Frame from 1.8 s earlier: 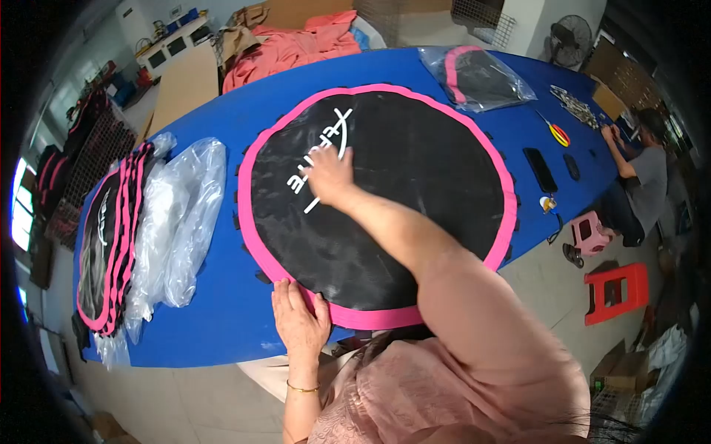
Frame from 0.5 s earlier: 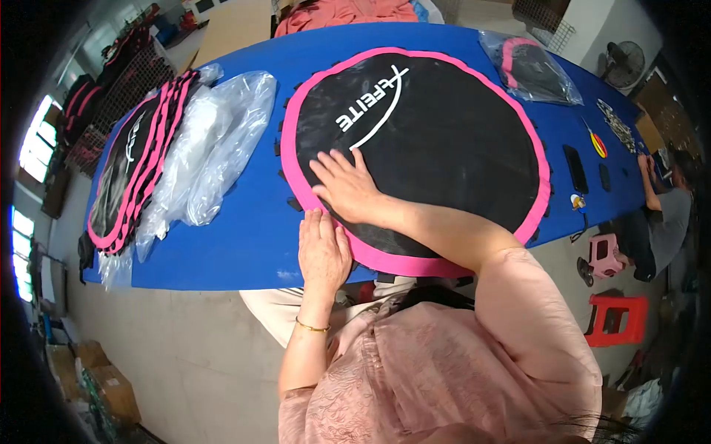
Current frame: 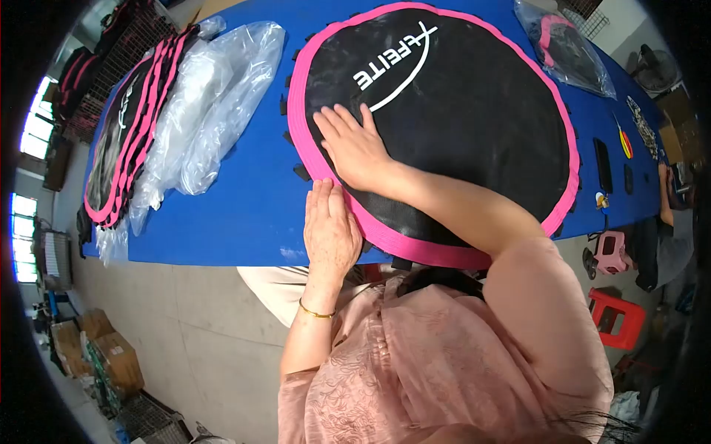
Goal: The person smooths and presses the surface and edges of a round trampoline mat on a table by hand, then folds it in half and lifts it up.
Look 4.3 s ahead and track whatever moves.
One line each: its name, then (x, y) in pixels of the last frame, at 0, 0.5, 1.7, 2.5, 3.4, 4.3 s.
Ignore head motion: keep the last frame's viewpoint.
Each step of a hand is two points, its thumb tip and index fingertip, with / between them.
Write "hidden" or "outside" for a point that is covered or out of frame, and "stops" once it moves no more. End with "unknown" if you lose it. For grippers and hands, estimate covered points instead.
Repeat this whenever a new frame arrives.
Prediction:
right hand: (326, 142)/(322, 112) (396, 152)/(389, 121) (550, 114)/(565, 110) (554, 120)/(568, 118) (420, 69)/(436, 53) (376, 66)/(388, 45)

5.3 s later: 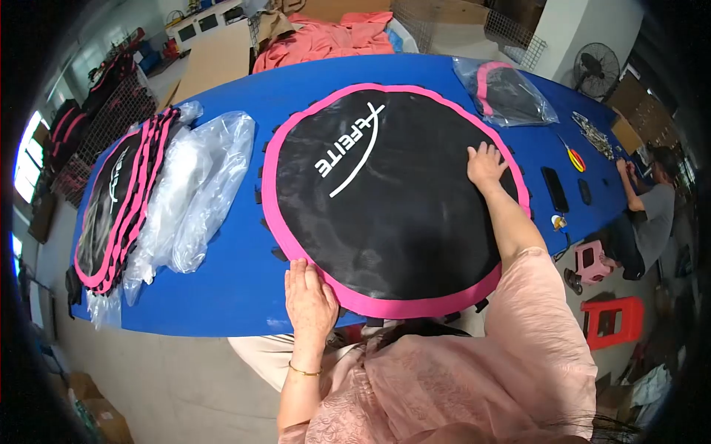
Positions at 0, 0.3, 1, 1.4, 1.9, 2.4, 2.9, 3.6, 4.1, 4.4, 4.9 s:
left hand: (323, 283)/(312, 264) (319, 282)/(310, 262) (322, 284)/(310, 263) (319, 283)/(312, 265) (321, 282)/(310, 264) (319, 280)/(310, 263) (317, 281)/(310, 262) (349, 292)/(332, 271) (418, 315)/(418, 293) (342, 273)/(320, 251) (346, 276)/(320, 254)
right hand: (472, 148)/(487, 143) (403, 178)/(409, 164) (458, 146)/(472, 137) (333, 149)/(344, 132) (453, 144)/(465, 137) (483, 160)/(495, 159) (325, 178)/(335, 160) (399, 161)/(398, 143) (374, 138)/(382, 123) (336, 226)/(326, 201) (285, 150)/(292, 129)

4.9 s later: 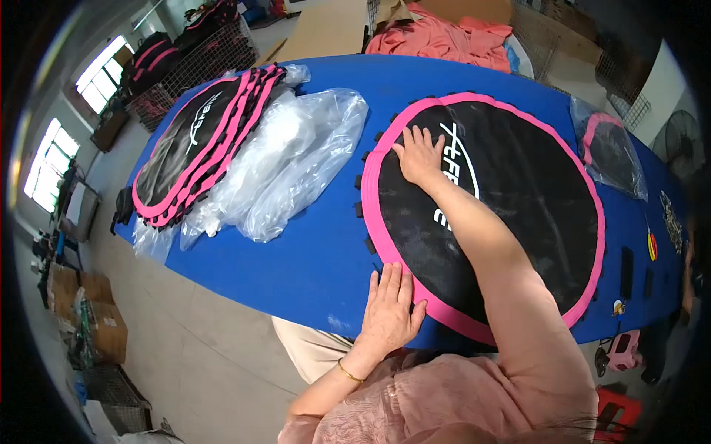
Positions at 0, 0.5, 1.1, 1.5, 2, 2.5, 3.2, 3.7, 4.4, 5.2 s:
right hand: (396, 147)/(407, 128) (369, 181)/(377, 155) (553, 195)/(566, 191) (447, 185)/(454, 178) (449, 183)/(453, 178) (539, 233)/(551, 216) (414, 141)/(427, 123) (425, 167)/(428, 141) (468, 192)/(461, 207) (499, 204)/(502, 254)

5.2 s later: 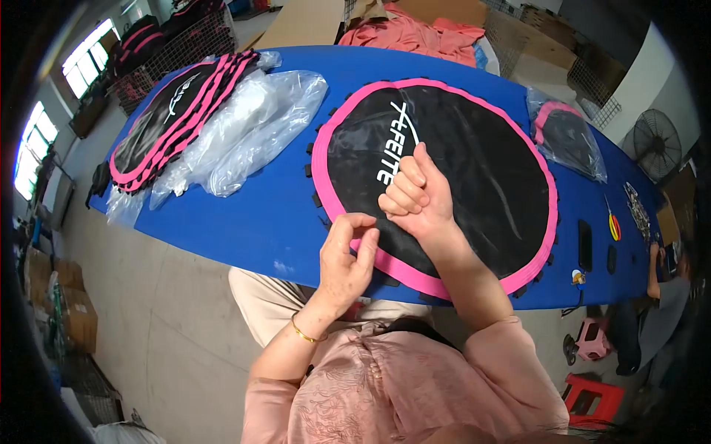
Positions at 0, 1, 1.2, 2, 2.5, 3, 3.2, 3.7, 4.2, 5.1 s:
left hand: (374, 232)/(370, 222) (341, 271)/(324, 263) (341, 273)/(325, 270) (337, 271)/(323, 263) (343, 273)/(333, 270) (335, 268)/(321, 261) (337, 266)/(324, 257) (335, 268)/(323, 260) (340, 278)/(328, 275) (343, 281)/(328, 276)
right hand: (422, 142)/(424, 182) (381, 180)/(377, 245) (377, 184)/(376, 251) (379, 190)/(369, 255) (386, 195)/(377, 256) (363, 212)/(367, 252) (362, 212)/(366, 249) (376, 197)/(369, 253) (380, 195)/(374, 256) (381, 197)/(376, 258)

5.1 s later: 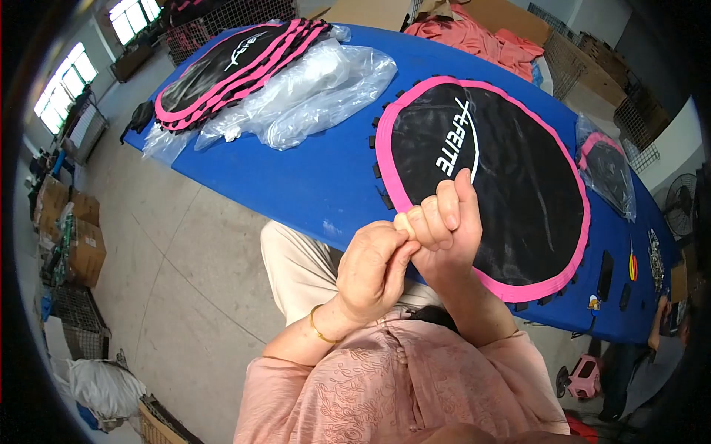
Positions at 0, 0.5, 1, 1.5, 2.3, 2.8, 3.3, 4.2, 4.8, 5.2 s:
left hand: (413, 243)/(405, 233) (409, 240)/(398, 230) (445, 213)/(450, 192) (424, 169)/(421, 147) (412, 165)/(404, 147) (406, 158)/(395, 135) (413, 205)/(401, 176) (407, 149)/(399, 130) (418, 147)/(412, 129) (446, 186)/(444, 164)
right hand: (464, 171)/(456, 223) (457, 171)/(448, 219) (411, 282)/(424, 284) (436, 264)/(425, 237) (440, 268)/(427, 243) (439, 272)/(435, 230) (510, 267)/(511, 241) (536, 250)/(537, 236) stops

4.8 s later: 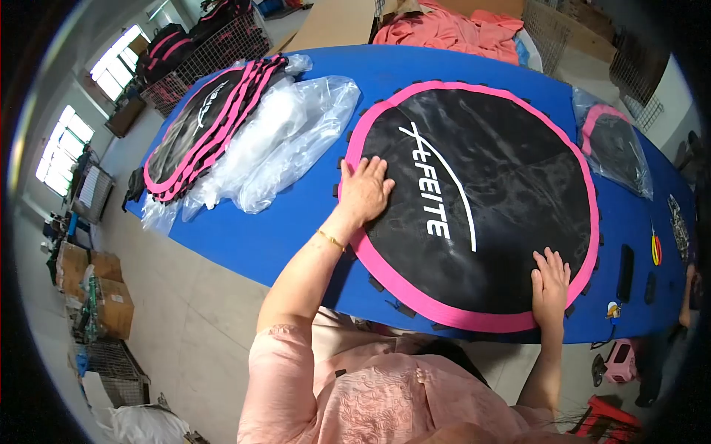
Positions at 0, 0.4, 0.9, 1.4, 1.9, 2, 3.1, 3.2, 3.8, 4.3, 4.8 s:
left hand: (390, 182)/(383, 161) (424, 224)/(420, 197) (382, 214)/(374, 190) (393, 233)/(396, 208) (376, 205)/(368, 185) (374, 194)/(366, 174) (394, 179)/(393, 159) (393, 174)/(392, 155) (371, 176)/(367, 160) (371, 183)/(368, 166) (377, 192)/(374, 172)

